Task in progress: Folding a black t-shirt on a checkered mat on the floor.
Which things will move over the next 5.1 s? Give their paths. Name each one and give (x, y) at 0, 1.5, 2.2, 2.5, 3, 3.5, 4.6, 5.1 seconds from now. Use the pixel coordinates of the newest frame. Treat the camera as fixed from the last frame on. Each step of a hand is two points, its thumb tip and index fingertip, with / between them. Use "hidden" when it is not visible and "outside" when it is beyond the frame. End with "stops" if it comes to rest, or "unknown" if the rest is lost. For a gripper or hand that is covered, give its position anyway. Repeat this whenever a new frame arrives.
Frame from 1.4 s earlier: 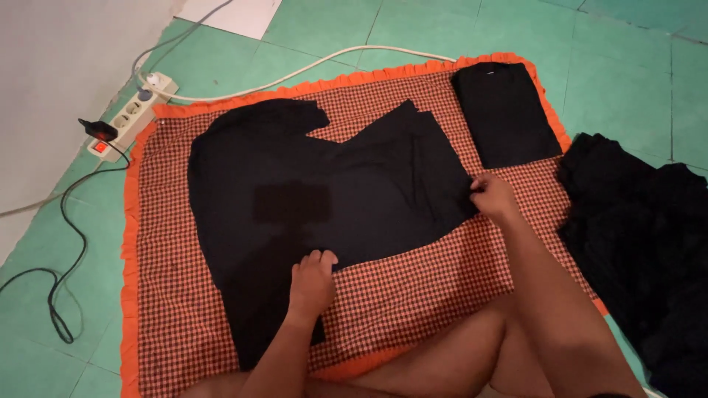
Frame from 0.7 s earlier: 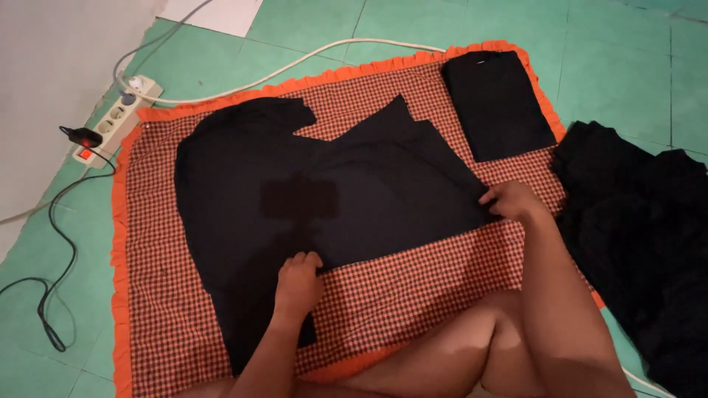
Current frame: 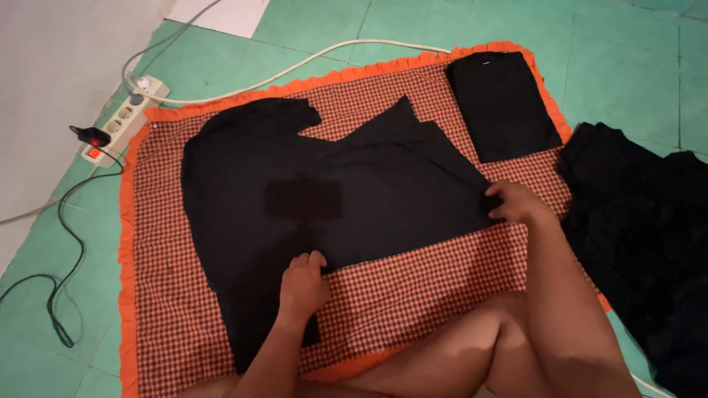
black t-shirt: (324, 205) (333, 198) (337, 182) (334, 182) (333, 183) (337, 180) (339, 178) (339, 174)
left hand: (315, 277)/(320, 265) (302, 148)/(299, 146) (298, 116)/(297, 106) (314, 129)/(301, 104) (311, 126)/(300, 100) (313, 127)/(300, 101) (315, 119)/(302, 94) (339, 209)/(317, 172)
right hand: (489, 219)/(487, 196) (413, 104)/(412, 92) (442, 78)/(428, 54) (422, 109)/(424, 68) (434, 96)/(436, 92) (444, 121)/(439, 101) (455, 114)/(452, 91) (428, 182)/(439, 145)

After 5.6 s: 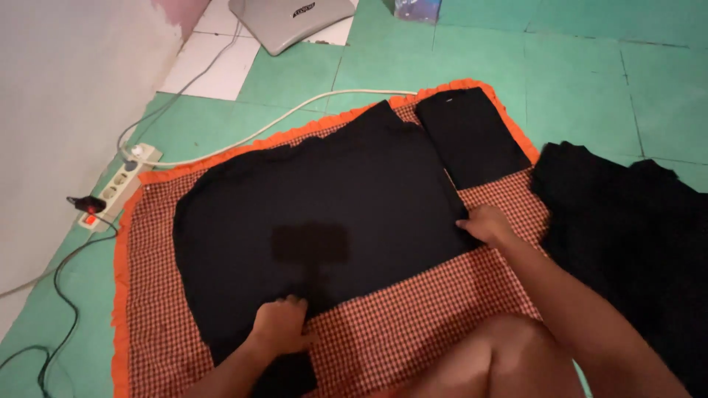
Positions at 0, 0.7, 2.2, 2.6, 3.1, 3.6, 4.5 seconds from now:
black t-shirt: (319, 216) (318, 222) (322, 224) (325, 224) (317, 227) stops
left hand: (317, 334)/(300, 315) (313, 325)/(290, 313) (207, 306)/(202, 309) (240, 364)/(225, 368) (218, 366)/(213, 356) (211, 359)/(209, 358) (197, 319)/(202, 330)
right hand: (457, 222)/(472, 227) (448, 216)/(449, 190) (396, 257)/(407, 212) (318, 340)/(318, 313) (304, 354)/(305, 333) (306, 365)/(304, 341) (287, 357)/(281, 336)

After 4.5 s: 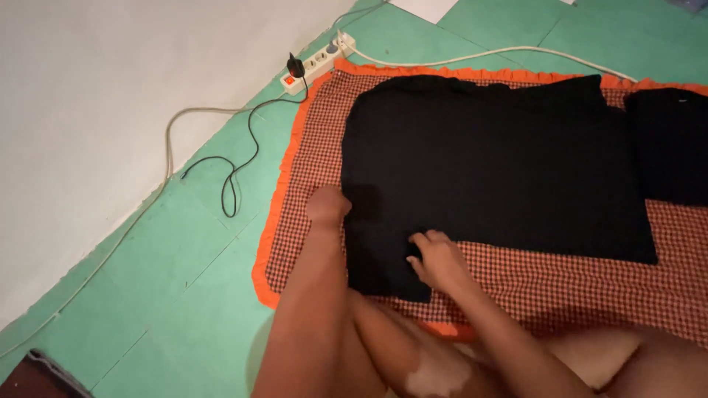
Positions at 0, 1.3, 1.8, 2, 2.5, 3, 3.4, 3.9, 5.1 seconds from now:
left hand: (341, 197)/(338, 207) (342, 172)/(344, 145) (344, 175)/(346, 144) (346, 169)/(349, 145) (414, 199)/(389, 166) (416, 197)/(389, 166) (409, 206)/(376, 178) (345, 194)/(328, 182) (369, 173)/(349, 150)
right hand: (411, 259)/(412, 241) (372, 177)/(392, 148) (552, 189)/(575, 166) (579, 186)/(615, 165) (509, 215)/(529, 179) (620, 229)/(654, 202) (542, 233)/(562, 198) stops

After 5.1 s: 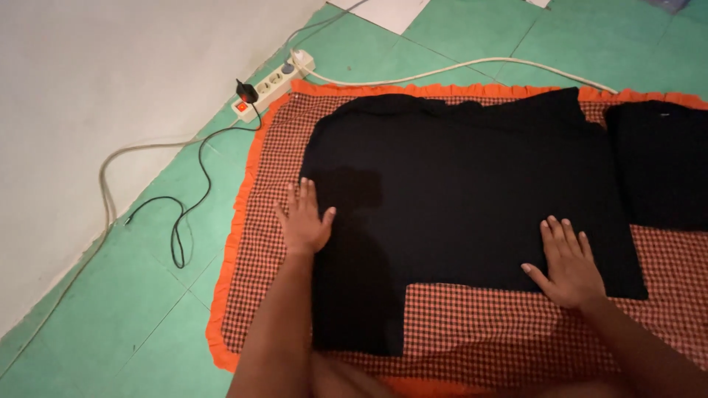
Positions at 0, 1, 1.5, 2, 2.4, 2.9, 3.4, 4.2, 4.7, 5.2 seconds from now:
black t-shirt: (459, 199) (450, 193) (450, 193) (450, 193) (450, 193) (441, 188) (439, 191) (447, 186) (453, 175) (457, 173)
left hand: (332, 208)/(309, 182) (432, 321)/(439, 281) (439, 332)/(439, 279) (439, 365)/(454, 295) (489, 325)/(492, 275) (456, 285)/(458, 275) (408, 267)/(410, 273) (394, 270)/(389, 265) (379, 250)/(371, 249) (350, 224)/(355, 217)
right hand: (526, 266)/(545, 224) (540, 338)/(572, 280) (576, 322)/(570, 301) (589, 338)/(589, 303) (531, 295)/(554, 244) (623, 286)/(640, 282) (623, 282)/(624, 283) (628, 287)/(617, 269) (643, 263)/(641, 253) (657, 238)/(651, 229)

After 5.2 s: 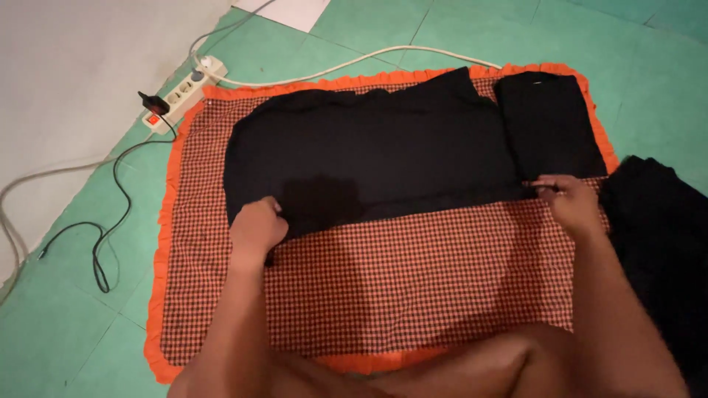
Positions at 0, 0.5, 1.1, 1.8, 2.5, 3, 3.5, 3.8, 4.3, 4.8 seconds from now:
black t-shirt: (374, 157) (376, 146) (374, 147) (377, 147) (362, 146) (352, 147) (353, 146) (354, 147) (351, 146) (346, 148)
left hand: (271, 219)/(278, 212) (271, 165)/(277, 152) (280, 148)/(282, 136) (265, 158)/(258, 149) (239, 221)/(240, 204) (236, 207)/(232, 210) (232, 208)/(228, 212) (230, 209)/(226, 211) (228, 214)/(223, 209) (226, 216)/(221, 209)
right hand: (541, 190)/(537, 183) (527, 151)/(522, 151) (512, 138)/(514, 137) (468, 154)/(474, 135) (285, 192)/(261, 191) (262, 158)/(264, 148) (296, 133)/(290, 128) (291, 109)/(300, 104) (280, 127)/(280, 104) (279, 114)/(282, 106)

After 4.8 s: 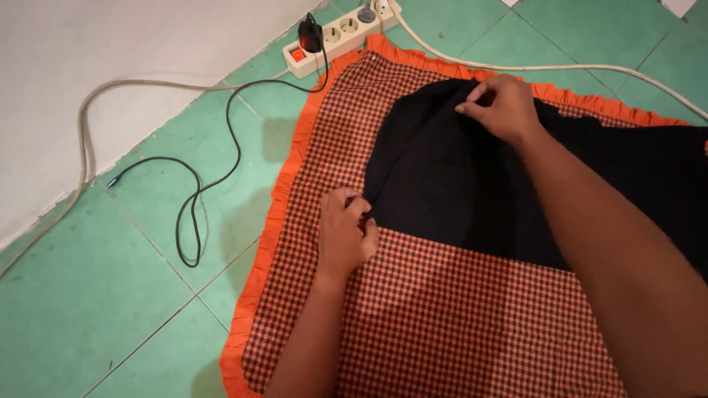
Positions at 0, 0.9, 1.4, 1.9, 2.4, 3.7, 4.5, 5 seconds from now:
black t-shirt: (540, 186) (536, 183) (534, 183) (533, 183) (536, 181) (545, 176) (566, 189) (547, 185)
left hand: (368, 223)/(367, 213) (364, 204)/(361, 204) (361, 201)/(359, 201) (360, 201)/(356, 199) (370, 199)/(365, 192) (359, 195)/(370, 180) (439, 190)/(448, 178) (510, 198)/(508, 176)
right hand: (463, 110)/(469, 100) (488, 80)/(478, 46) (484, 90)/(480, 46) (498, 107)/(465, 62) (422, 144)/(410, 131) (398, 150)/(398, 144) (596, 247)/(605, 229) (664, 240)/(672, 225)

